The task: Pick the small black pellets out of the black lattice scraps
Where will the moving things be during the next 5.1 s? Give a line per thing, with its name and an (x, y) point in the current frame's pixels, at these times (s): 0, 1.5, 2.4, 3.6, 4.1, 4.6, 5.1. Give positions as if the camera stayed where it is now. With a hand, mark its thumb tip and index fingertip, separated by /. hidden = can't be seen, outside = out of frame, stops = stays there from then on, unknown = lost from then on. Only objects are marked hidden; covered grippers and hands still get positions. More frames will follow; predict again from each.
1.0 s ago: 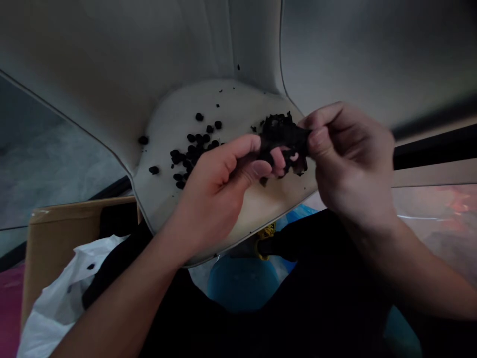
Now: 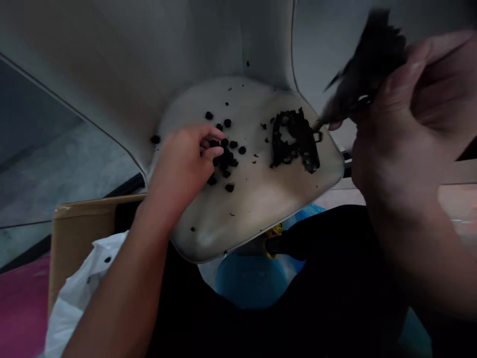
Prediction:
black lattice scrap: hidden (277, 125) (288, 116) (266, 144) (280, 155) (268, 148) (279, 136)
left hand: (220, 147)/(226, 139) (309, 127)/(279, 139) (267, 129)/(278, 140) (251, 125)/(267, 134) (284, 139)/(268, 154) (233, 137)/(216, 136) (276, 130)/(269, 131)

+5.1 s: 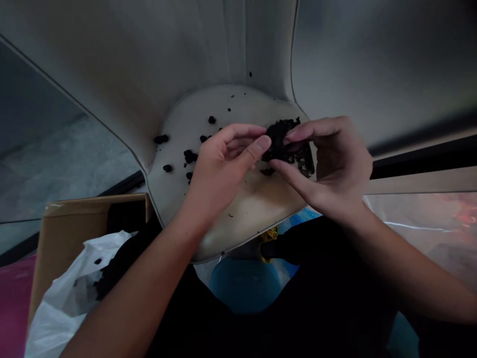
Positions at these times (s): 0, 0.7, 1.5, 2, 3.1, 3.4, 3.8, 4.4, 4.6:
black lattice scrap: (280, 142) (291, 138) (293, 143) (308, 143) (296, 152) (290, 157) (289, 152) (287, 149) (284, 151)
left hand: (277, 137)/(270, 138) (310, 152)/(281, 148) (311, 165)/(282, 163) (287, 142)/(289, 148) (308, 156)/(289, 152) (277, 147)/(281, 156) (293, 141)/(281, 146) (321, 151)/(291, 138) (329, 158)/(300, 142)
right hand: (271, 172)/(289, 141) (284, 136)/(312, 125) (281, 159)/(313, 119) (324, 131)/(340, 105) (293, 165)/(281, 155) (287, 164)/(282, 152) (289, 162)/(292, 155) (284, 150)/(305, 154) (282, 156)/(302, 160)

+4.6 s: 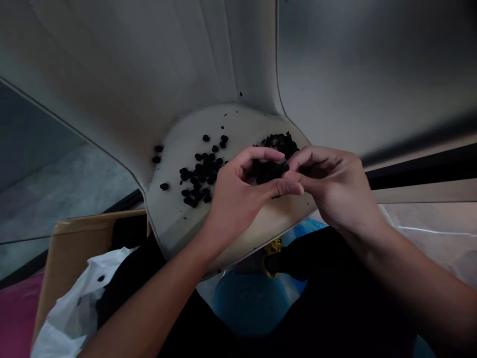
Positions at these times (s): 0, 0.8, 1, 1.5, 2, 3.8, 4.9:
black lattice scrap: (270, 171) (278, 173) (312, 150) (284, 159) (350, 122) hidden (274, 168)
left hand: (312, 177)/(285, 161) (287, 177)/(280, 165) (262, 164)/(266, 147) (283, 164)/(273, 169) (228, 146)/(231, 177) (175, 115)/(186, 155) (282, 175)/(269, 168)
right hand: (267, 176)/(288, 178) (293, 163)/(296, 174) (313, 138)/(319, 146) (283, 152)/(294, 161) (330, 114)/(338, 132) unknown

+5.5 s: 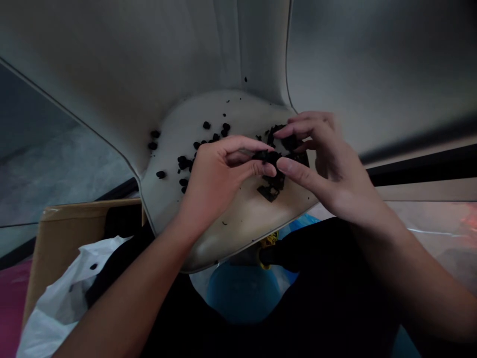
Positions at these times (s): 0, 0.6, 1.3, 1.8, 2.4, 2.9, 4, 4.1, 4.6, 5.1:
black lattice scrap: (276, 162) (274, 163) (273, 152) (266, 163) (275, 156) (286, 137) (283, 171) (288, 174) (304, 163) (287, 162)
small black pellet: hidden hidden hidden hidden hidden (232, 152) (240, 162) (248, 167) (246, 170) (248, 164)
left hand: (274, 162)/(273, 154) (294, 152)/(269, 153) (260, 154)/(248, 141) (273, 155)/(252, 150) (280, 153)/(262, 154) (238, 144)/(242, 137) (276, 178)/(252, 150) (277, 183)/(257, 161) (261, 181)/(248, 146) (274, 179)/(255, 159)
right hand: (272, 163)/(274, 146) (258, 148)/(271, 160) (273, 120)/(275, 132) (252, 153)/(254, 151) (250, 142)/(263, 153) (302, 103)/(311, 114) (239, 175)/(265, 182) (248, 178)/(275, 183) (270, 156)/(277, 158) (247, 167)/(251, 167)

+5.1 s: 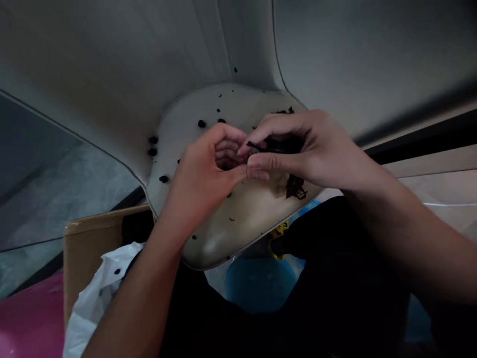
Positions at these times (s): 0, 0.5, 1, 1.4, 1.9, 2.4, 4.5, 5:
black lattice scrap: (285, 149) (289, 137) (281, 141) (273, 144) (266, 144) (276, 145) (286, 146) (274, 148)
small black pellet: (246, 156) (248, 150) (246, 148) (242, 150) (244, 149) (232, 135) hidden hidden
left hand: (275, 169)/(253, 150) (258, 157)/(255, 138) (264, 150)/(248, 133) (255, 153)/(249, 138) (254, 154)/(244, 127) (238, 126)/(237, 123) (192, 152)/(186, 153) (188, 151)/(178, 141)
right hand: (243, 160)/(249, 159) (268, 91)/(273, 112) (246, 145)/(253, 142) (246, 146)/(250, 149) (265, 157)/(256, 147) (259, 149)/(266, 154) (281, 131)/(264, 130) (267, 128)/(272, 127)

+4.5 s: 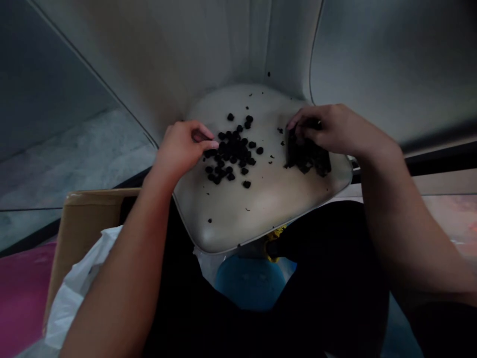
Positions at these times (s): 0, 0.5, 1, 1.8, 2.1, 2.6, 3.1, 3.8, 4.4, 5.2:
black lattice scrap: (306, 149) (296, 148) stops
left hand: (217, 140)/(213, 139) (211, 139)/(203, 129) (213, 142)/(198, 126) (209, 138)/(193, 124) (205, 135)/(192, 129) (205, 144)/(199, 131) (212, 146)/(211, 133) (220, 130)/(220, 124) (218, 136)/(221, 132) (219, 135)/(219, 134)
right hand: (302, 135)/(287, 131) (288, 130)/(291, 131) (291, 118)/(284, 118) (290, 115)/(285, 124) (291, 121)/(293, 120) (305, 104)/(298, 94) (318, 102)/(312, 81) (300, 123)/(307, 93) (318, 122)/(308, 121) (312, 121)/(318, 112)

